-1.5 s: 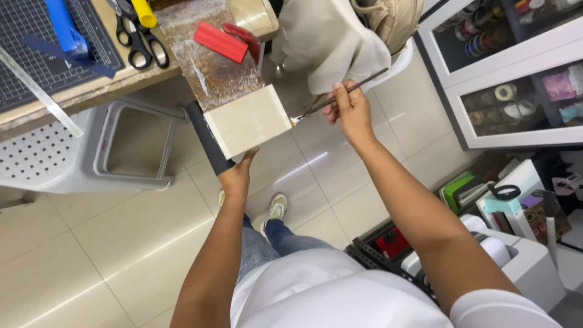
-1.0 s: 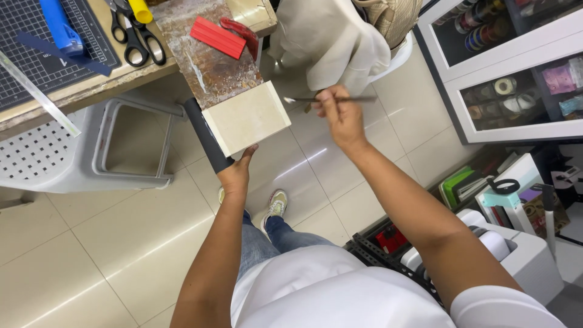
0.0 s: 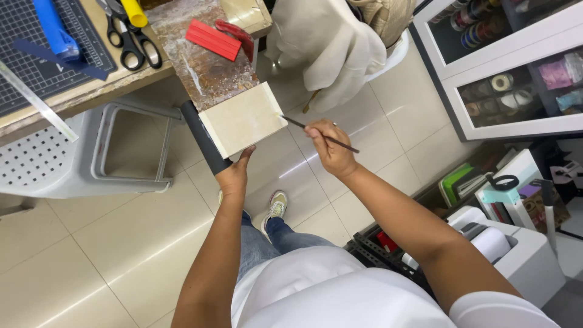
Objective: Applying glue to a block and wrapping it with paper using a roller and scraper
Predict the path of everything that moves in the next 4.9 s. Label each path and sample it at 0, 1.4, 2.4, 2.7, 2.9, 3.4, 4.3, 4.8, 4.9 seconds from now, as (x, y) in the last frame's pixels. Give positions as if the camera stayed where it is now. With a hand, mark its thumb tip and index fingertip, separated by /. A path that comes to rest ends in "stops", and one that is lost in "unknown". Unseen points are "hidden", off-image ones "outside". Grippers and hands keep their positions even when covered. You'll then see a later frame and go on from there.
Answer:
thin glue brush: (319, 134) (294, 91) (330, 116) outside outside hidden hidden hidden hidden
black paper sheet: (205, 138) (205, 140) (205, 135) (193, 138) (175, 145) (116, 145) (259, 109) (256, 113) (256, 112)
left hand: (255, 150)/(223, 136) (251, 151)/(222, 137) (252, 148)/(222, 136) (244, 162)/(216, 144) (214, 177)/(194, 158) (220, 153)/(208, 130) (210, 141)/(209, 132) stops
right hand: (315, 132)/(309, 135) (289, 82)/(284, 89) (319, 106)/(312, 116) outside outside (238, 80)/(238, 61) (299, 91)/(307, 96) stops

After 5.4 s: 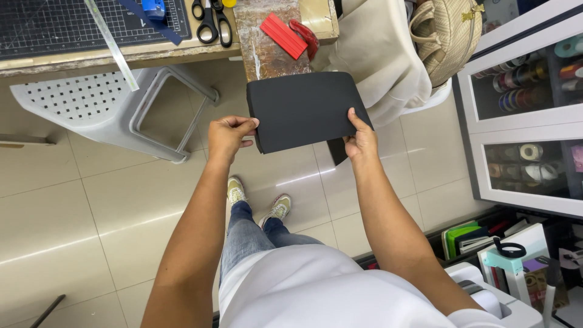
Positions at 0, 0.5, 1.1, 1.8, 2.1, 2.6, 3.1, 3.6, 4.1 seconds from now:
black paper sheet: (305, 111) (290, 111) (279, 116) (289, 109) (288, 109) (290, 108) (291, 110) (285, 110) (285, 110)
red plastic scraper: (283, 36) (283, 36) (279, 30) (261, 125) (259, 134) (261, 136) (261, 134) (302, 101) (301, 92)
left hand: (258, 122)/(254, 120) (259, 119)/(252, 118) (261, 113)/(237, 110) (265, 95)/(243, 99) (267, 85)/(243, 93) (266, 86)/(243, 94) (268, 81)/(245, 95) (238, 115)/(248, 112) (241, 114)/(250, 110)
right hand: (348, 105)/(352, 113) (375, 123)/(367, 136) (272, 40)/(279, 15) (261, 117)/(256, 115) (259, 124)/(257, 118) (261, 131)/(259, 126) (264, 126)/(261, 123) (296, 109)/(299, 88) (294, 103)/(303, 85)

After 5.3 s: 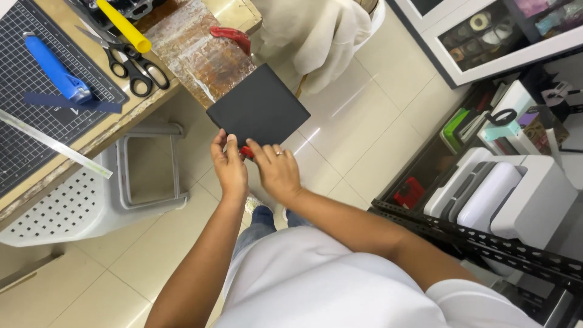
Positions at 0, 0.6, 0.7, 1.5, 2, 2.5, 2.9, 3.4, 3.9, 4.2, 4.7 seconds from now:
red plastic scraper: (248, 151) (305, 123) (302, 126) (279, 106) (287, 121) (253, 109) (238, 123) (225, 118) (232, 111) (225, 116) (280, 87)
left hand: (230, 140)/(223, 134) (277, 102)/(289, 94) (279, 99)/(289, 93) (277, 142)/(255, 114) (279, 142)/(257, 113) (271, 134)/(217, 131) (272, 134)/(217, 131) (272, 136)/(217, 132) (273, 133)/(219, 130) (271, 134)/(218, 131) (272, 138)/(213, 132)
right hand: (261, 152)/(256, 133) (296, 126)/(298, 115) (297, 127)/(298, 116) (285, 100)/(280, 98) (294, 114)/(282, 114) (266, 108)/(254, 106) (252, 121)/(239, 118) (237, 113)/(228, 111) (241, 109)/(235, 102) (233, 115)/(227, 108) (279, 98)/(272, 77)

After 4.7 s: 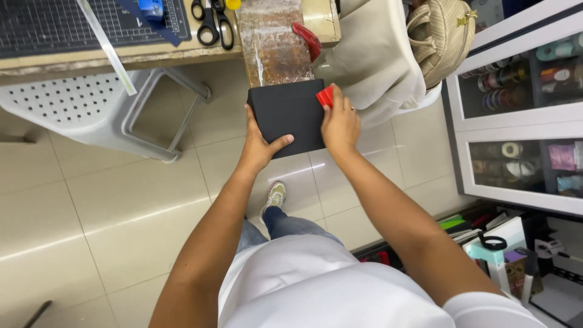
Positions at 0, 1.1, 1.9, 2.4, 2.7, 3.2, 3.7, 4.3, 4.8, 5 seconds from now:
red plastic scraper: (326, 97) (320, 120) (320, 123) (264, 134) (319, 125) (285, 134) (332, 121) (351, 113) (354, 112) (331, 132)
left hand: (294, 137)/(246, 102) (280, 149)/(249, 108) (279, 149)/(249, 108) (275, 148)/(250, 111) (283, 148)/(250, 109) (274, 151)/(250, 109) (280, 148)/(249, 109) (286, 147)/(262, 102) (326, 110)/(330, 110) (316, 103)/(327, 80)
right hand: (320, 106)/(324, 85) (310, 132)/(320, 115) (314, 133)/(323, 117) (272, 144)/(278, 124) (321, 134)/(327, 117) (289, 145)/(292, 145) (322, 135)/(325, 137) (346, 117)/(351, 117) (352, 118)/(356, 106) (342, 130)/(334, 121)

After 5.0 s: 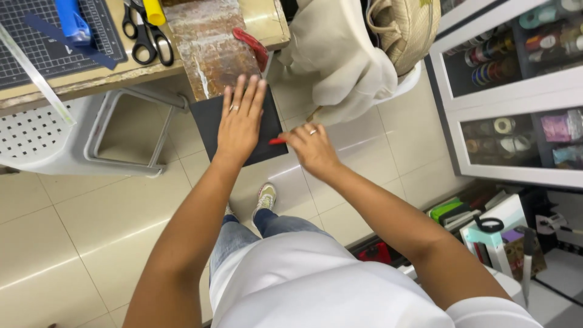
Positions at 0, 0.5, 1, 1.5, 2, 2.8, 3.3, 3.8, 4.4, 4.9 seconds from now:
red plastic scraper: (279, 141) (260, 138) (246, 93) (215, 104) (196, 107) (264, 96) (239, 126) (211, 148) (193, 120) (203, 155)
left hand: (262, 112)/(268, 86) (250, 159)/(238, 122) (243, 162)/(209, 124) (241, 162)/(204, 124) (244, 162)/(203, 123) (244, 163)/(192, 126) (242, 163)/(192, 126) (241, 163)/(194, 129) stops
right hand: (289, 138)/(280, 129) (275, 133)/(263, 129) (252, 98)/(248, 87) (223, 107)/(218, 97) (210, 107)/(196, 94) (258, 111)/(265, 85) (249, 129)/(247, 117) (219, 147)/(213, 140) (204, 127)/(201, 119) (213, 150)/(207, 142)

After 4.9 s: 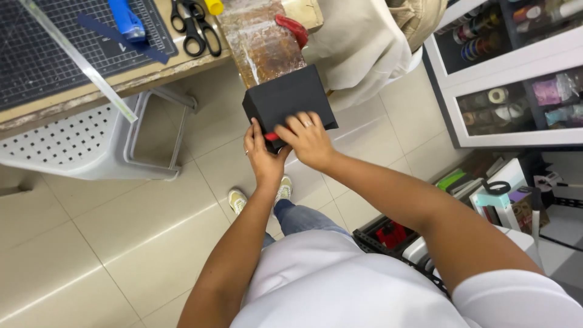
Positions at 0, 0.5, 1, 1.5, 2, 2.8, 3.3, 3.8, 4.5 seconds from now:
red plastic scraper: (272, 136) (280, 131) (291, 145) (290, 131) (336, 111) (315, 119) (282, 133) (318, 86) (296, 84)
right hand: (283, 130)/(275, 123) (289, 131)/(283, 125) (300, 142)/(295, 136) (299, 135)/(300, 118) (331, 123)/(336, 111) (318, 130)/(320, 112) (291, 141)/(292, 124) (313, 101)/(320, 86) (297, 97)/(300, 78)

